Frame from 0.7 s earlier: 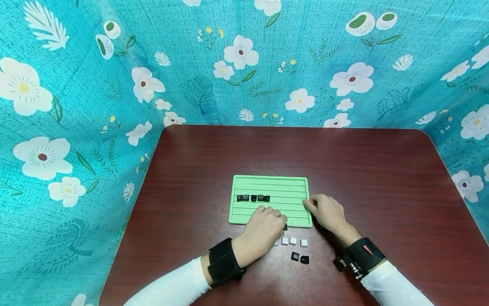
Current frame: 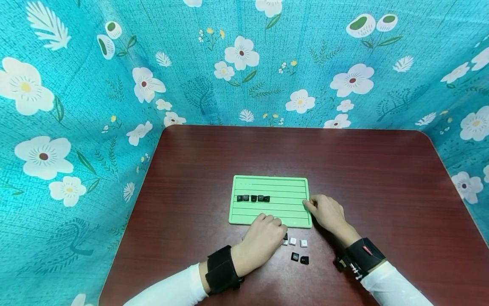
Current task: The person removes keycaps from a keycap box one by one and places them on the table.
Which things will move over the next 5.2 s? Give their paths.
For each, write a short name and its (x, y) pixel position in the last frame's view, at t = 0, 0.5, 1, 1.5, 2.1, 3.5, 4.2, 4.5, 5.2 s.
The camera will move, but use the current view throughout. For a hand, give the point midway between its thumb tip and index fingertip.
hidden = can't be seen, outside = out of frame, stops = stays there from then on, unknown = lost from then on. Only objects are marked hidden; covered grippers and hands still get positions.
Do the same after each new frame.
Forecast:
black keycap: (286, 236) (286, 244) (286, 252) (285, 254) stops
left hand: (277, 235) (278, 244) (278, 249) (276, 251) (273, 252) (276, 228) (270, 206) (269, 200) (261, 198)

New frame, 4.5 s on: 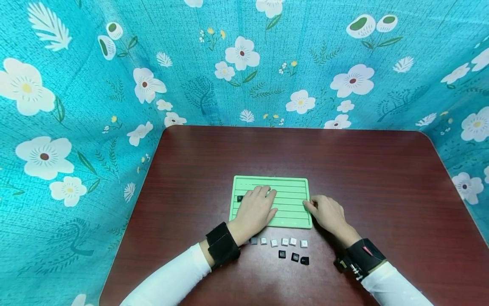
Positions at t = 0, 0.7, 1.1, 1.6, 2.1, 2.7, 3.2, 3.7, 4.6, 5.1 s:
left hand: (270, 200) (262, 198) (261, 199) (259, 198) (259, 198) (259, 199) (261, 203) (263, 213) (267, 230) (268, 239)

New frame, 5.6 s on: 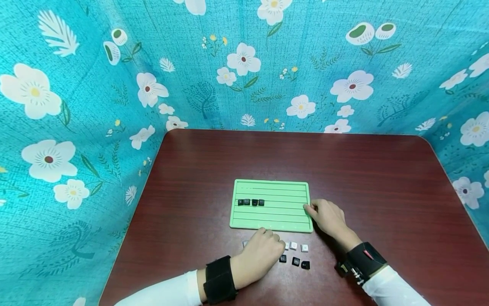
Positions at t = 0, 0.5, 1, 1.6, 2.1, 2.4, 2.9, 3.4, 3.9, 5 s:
left hand: (268, 249) (269, 256) (267, 258) (270, 256) (271, 247) (271, 241) (270, 233) (267, 221) (264, 210) (256, 202)

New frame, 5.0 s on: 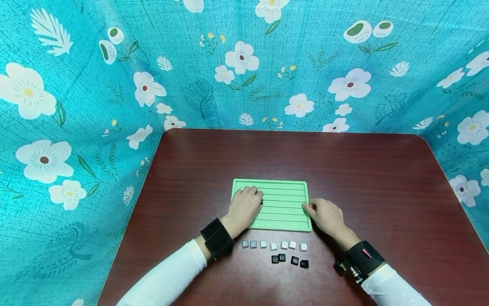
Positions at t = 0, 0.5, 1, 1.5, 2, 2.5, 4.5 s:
black keycap: (262, 202) (262, 203) (265, 204) (268, 210) (269, 214) (269, 221) (267, 254)
left hand: (255, 202) (255, 203) (257, 205) (260, 210) (262, 214) (260, 221) (259, 254)

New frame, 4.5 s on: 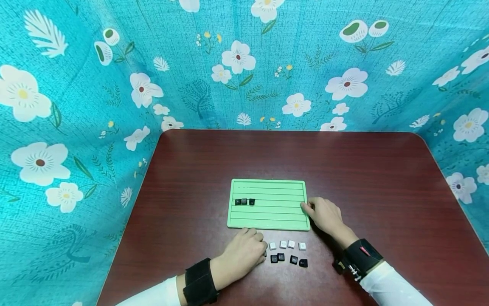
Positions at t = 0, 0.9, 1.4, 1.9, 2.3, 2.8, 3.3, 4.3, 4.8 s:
left hand: (257, 254) (255, 255) (255, 255) (258, 253) (259, 246) (258, 235) (254, 223) (246, 204) (247, 199)

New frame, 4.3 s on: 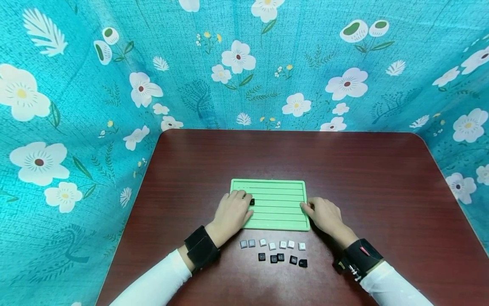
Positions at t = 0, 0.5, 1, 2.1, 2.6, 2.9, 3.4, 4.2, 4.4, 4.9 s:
black keycap: (252, 201) (252, 201) (253, 202) (252, 201) (252, 204) (253, 207) (253, 210) (252, 216) (254, 219) (256, 227)
left hand: (246, 204) (247, 199) (246, 203) (246, 202) (246, 206) (246, 207) (246, 212) (246, 219) (247, 222) (250, 230)

